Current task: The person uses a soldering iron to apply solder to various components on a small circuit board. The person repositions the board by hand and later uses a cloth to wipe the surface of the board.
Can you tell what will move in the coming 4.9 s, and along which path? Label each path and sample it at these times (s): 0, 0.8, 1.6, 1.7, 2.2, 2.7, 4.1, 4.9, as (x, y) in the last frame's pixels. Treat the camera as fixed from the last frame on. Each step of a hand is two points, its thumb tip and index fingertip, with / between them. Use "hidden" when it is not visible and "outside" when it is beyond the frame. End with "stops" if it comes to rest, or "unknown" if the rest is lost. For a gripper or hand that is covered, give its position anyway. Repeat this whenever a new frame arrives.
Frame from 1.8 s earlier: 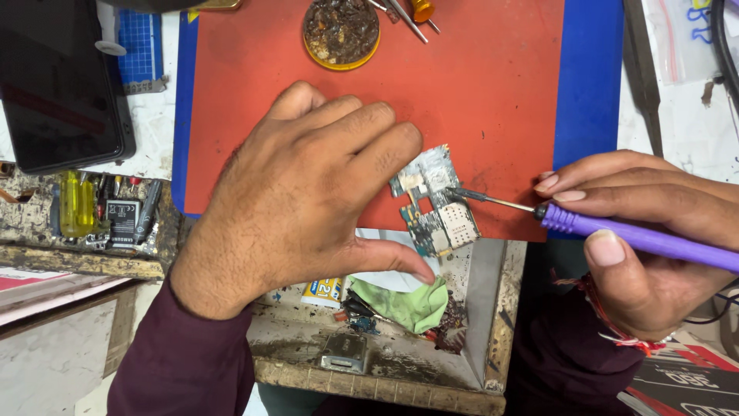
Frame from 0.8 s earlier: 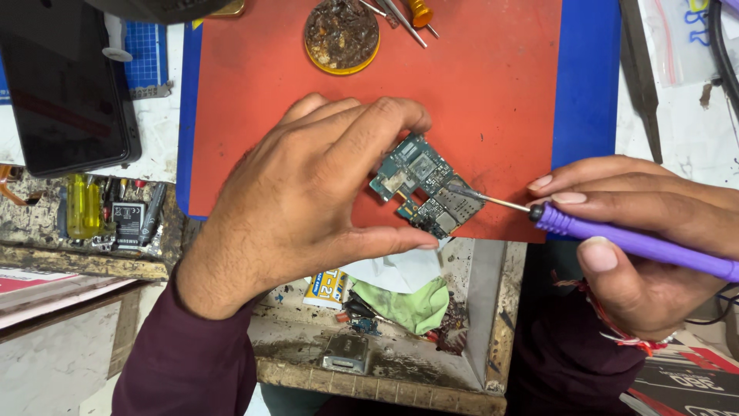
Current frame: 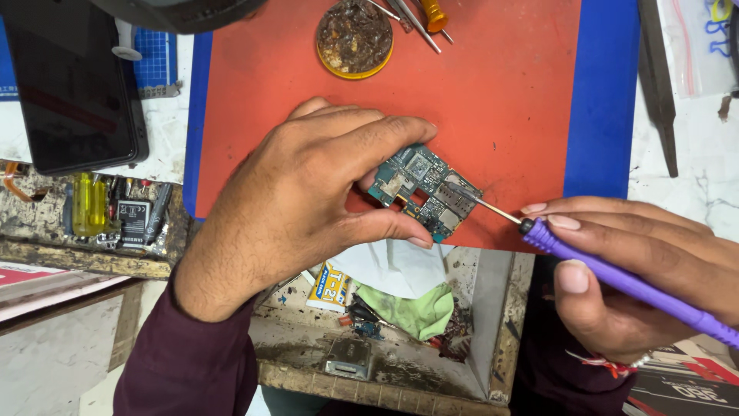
purple soldering iron: (612, 277) (619, 273) (619, 272) (616, 274) (605, 271) stops
left hand: (424, 254)/(432, 130) (435, 249)/(437, 128) (433, 253)/(428, 146) stops
right hand: (561, 241)/(563, 217) (566, 232)/(567, 206) (567, 235)/(565, 206) (564, 235)/(562, 206) (547, 236)/(550, 210) stops

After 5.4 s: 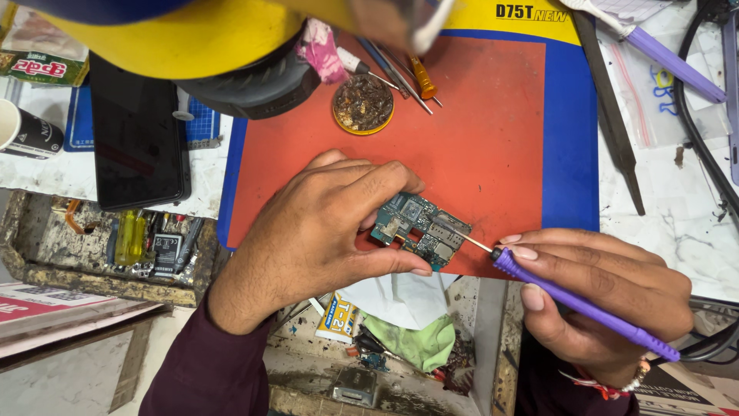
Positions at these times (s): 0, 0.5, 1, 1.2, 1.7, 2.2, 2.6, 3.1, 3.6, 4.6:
purple soldering iron: (566, 295) (566, 296) (566, 297) (567, 297) (567, 295) (566, 292) (567, 293) (566, 293) (567, 295) (636, 306)
right hand: (520, 267)/(520, 243) (521, 268)/(520, 244) (523, 266)/(521, 243) (521, 268)/(521, 245) (521, 268)/(521, 242) (521, 268)/(519, 241) (520, 267)/(521, 243) (522, 266)/(521, 243) (520, 266)/(520, 243) (574, 280)/(588, 254)

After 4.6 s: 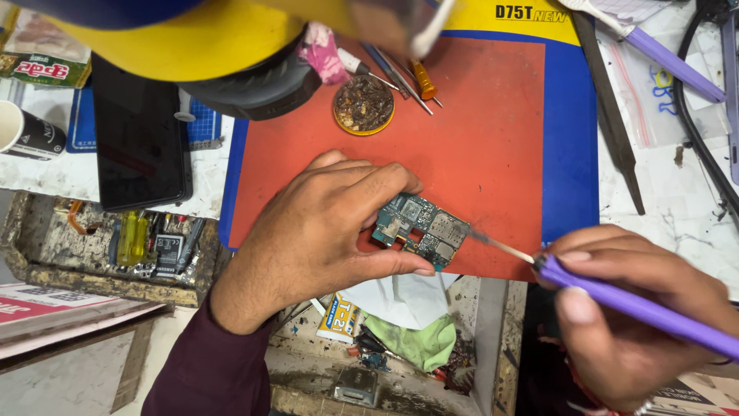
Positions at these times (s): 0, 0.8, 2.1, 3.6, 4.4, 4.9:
purple soldering iron: (633, 305) (585, 280) (578, 278) stops
right hand: (571, 279)/(585, 254) (524, 254)/(530, 236) (516, 246)/(523, 226) (523, 255)/(530, 231) (518, 258)/(522, 234) (518, 258)/(522, 234)

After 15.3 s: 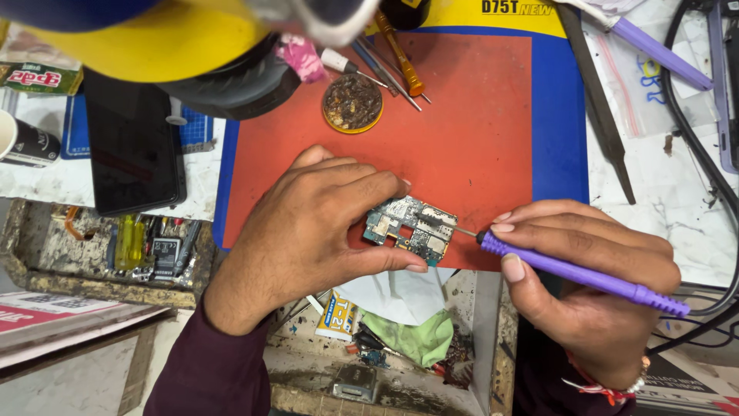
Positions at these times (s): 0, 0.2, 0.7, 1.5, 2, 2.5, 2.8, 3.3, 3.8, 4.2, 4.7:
purple soldering iron: (559, 267) (555, 271) (571, 265) (601, 282) (572, 271) (572, 272) (570, 273) (572, 271) (571, 269) (571, 268) (582, 261)
left hand: (414, 277)/(399, 192) (416, 279)/(398, 194) (416, 274)/(398, 193) (413, 270)/(422, 131) (389, 268)/(426, 153) (390, 269)/(430, 159) (390, 269)/(431, 158) (392, 269)/(432, 159) (392, 269)/(431, 160) (390, 269)/(430, 160) (414, 275)/(430, 149)
right hand: (501, 251)/(505, 225) (498, 254)/(505, 228) (518, 244)/(520, 223) (549, 265)/(543, 243) (515, 251)/(521, 229) (513, 251)/(518, 229) (511, 253)/(518, 231) (511, 253)/(518, 231) (513, 251)/(519, 229) (514, 251)/(517, 229) (527, 240)/(531, 223)

